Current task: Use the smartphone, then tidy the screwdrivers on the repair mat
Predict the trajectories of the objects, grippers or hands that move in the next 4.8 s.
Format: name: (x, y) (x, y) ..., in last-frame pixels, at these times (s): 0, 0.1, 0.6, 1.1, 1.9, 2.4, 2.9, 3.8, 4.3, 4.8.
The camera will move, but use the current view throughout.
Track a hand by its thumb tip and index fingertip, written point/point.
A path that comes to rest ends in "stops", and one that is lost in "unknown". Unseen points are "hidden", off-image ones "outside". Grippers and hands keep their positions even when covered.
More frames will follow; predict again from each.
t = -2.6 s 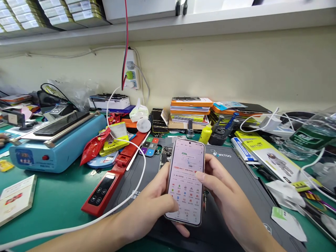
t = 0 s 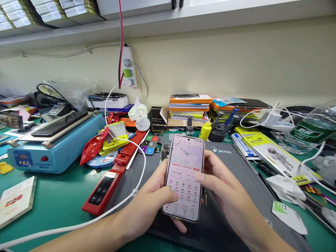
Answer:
smartphone: (184, 178) (184, 178) (191, 178) (173, 163) (173, 167) (173, 166) (173, 165) (174, 167) (176, 170) (177, 171)
left hand: (181, 196)/(188, 159) (179, 194)/(188, 158) (192, 223)/(193, 159) (165, 168)/(170, 145) (179, 169)/(176, 150) (167, 170)/(172, 147) (166, 169)/(170, 144) (164, 168)/(172, 146) (170, 194)/(179, 153) (170, 186)/(178, 154)
right hand: (194, 166)/(190, 154) (197, 166)/(190, 153) (202, 163)/(192, 148) (180, 187)/(177, 157) (178, 188)/(176, 160) (177, 190)/(175, 159) (184, 184)/(179, 160) (183, 191)/(178, 160) (185, 184)/(180, 160) (187, 186)/(181, 161)

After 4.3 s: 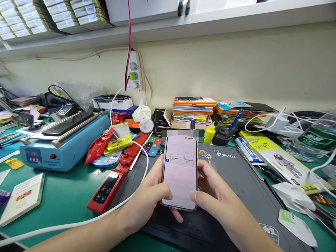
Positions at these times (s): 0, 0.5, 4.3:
left hand: (173, 196)/(182, 155) (173, 189)/(181, 157) unknown
right hand: (188, 187)/(184, 163) (190, 189)/(184, 164) (187, 179)/(185, 162)

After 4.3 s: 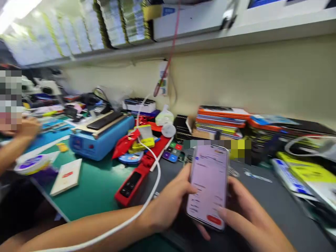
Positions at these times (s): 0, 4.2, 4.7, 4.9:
smartphone: (208, 185) (187, 161) (184, 160) (188, 163)
bunch of grey screwdrivers: hidden (229, 205) (231, 196) (230, 188)
disassembled phone body: hidden (208, 134) (201, 132) (201, 132)
right hand: (218, 199)/(214, 178) (209, 141)/(215, 138) (230, 203)/(244, 203) (234, 198)/(245, 197)

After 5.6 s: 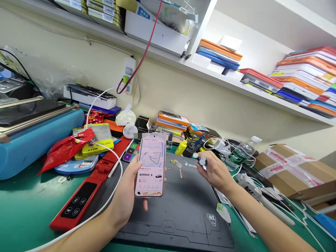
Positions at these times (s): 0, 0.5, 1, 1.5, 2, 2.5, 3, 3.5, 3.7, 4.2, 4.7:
smartphone: (151, 165) (152, 167) (151, 166) (151, 167) (150, 167) (154, 166) (158, 169) (160, 171) (163, 175) (167, 177) (168, 176)
bunch of grey screwdrivers: (202, 161) (195, 166) (189, 169) (193, 172) (191, 172) (193, 167) stops
left hand: (144, 159)/(152, 151) (146, 162)/(148, 150) (146, 161)/(149, 150) (147, 163)/(149, 150) (147, 163)/(148, 150) (146, 158)/(156, 152) (148, 160)/(162, 154) (154, 172)/(164, 158) (156, 181)/(165, 162) (156, 201)/(171, 167) (162, 196)/(173, 166)
right hand: (194, 163)/(194, 159) (194, 168)/(190, 164) (192, 165)/(181, 161) (191, 171)/(184, 164) (192, 171)/(185, 163) (193, 177)/(184, 165) (188, 166)/(184, 160) (166, 187)/(163, 163) (165, 190)/(165, 166) (172, 191)/(169, 169) (175, 194)/(168, 168)

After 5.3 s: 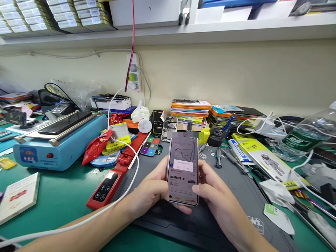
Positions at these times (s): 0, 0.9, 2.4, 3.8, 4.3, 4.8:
left hand: (172, 198)/(190, 158) (176, 193)/(188, 161) (175, 201)/(190, 159) (180, 202)/(192, 165) (181, 204)/(193, 168) (180, 202)/(192, 165)
right hand: (192, 181)/(184, 162) (192, 170)/(185, 158) (193, 175)/(185, 162) (194, 168)/(185, 157) (192, 170)/(185, 158) (195, 169)/(186, 158)

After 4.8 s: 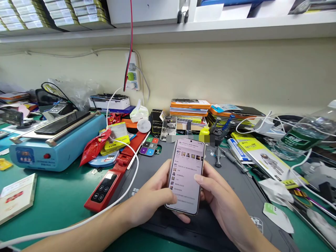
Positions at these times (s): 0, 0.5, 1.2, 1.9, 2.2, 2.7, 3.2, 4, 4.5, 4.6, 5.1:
smartphone: (186, 176) (179, 172) (185, 172) (185, 172) (181, 169) (174, 156) (166, 149) (172, 160) (173, 163) stops
left hand: (179, 202)/(191, 165) (172, 182)/(184, 159) (193, 212)/(192, 163) (191, 209)/(189, 158) (175, 162)/(186, 154) (160, 148)/(181, 144) (157, 152)/(170, 137) (166, 177)/(175, 146) (165, 158)/(177, 145) (165, 154)/(181, 149) (166, 156)/(182, 150)
right hand: (194, 169)/(185, 157) (181, 192)/(178, 162) (192, 179)/(185, 158) (194, 169)/(184, 154) (195, 163)/(182, 154) (177, 156)/(177, 148) (165, 141)/(172, 141) (185, 146)/(179, 147) (182, 148)/(180, 146) (182, 144)/(181, 146) (188, 142)/(180, 143)

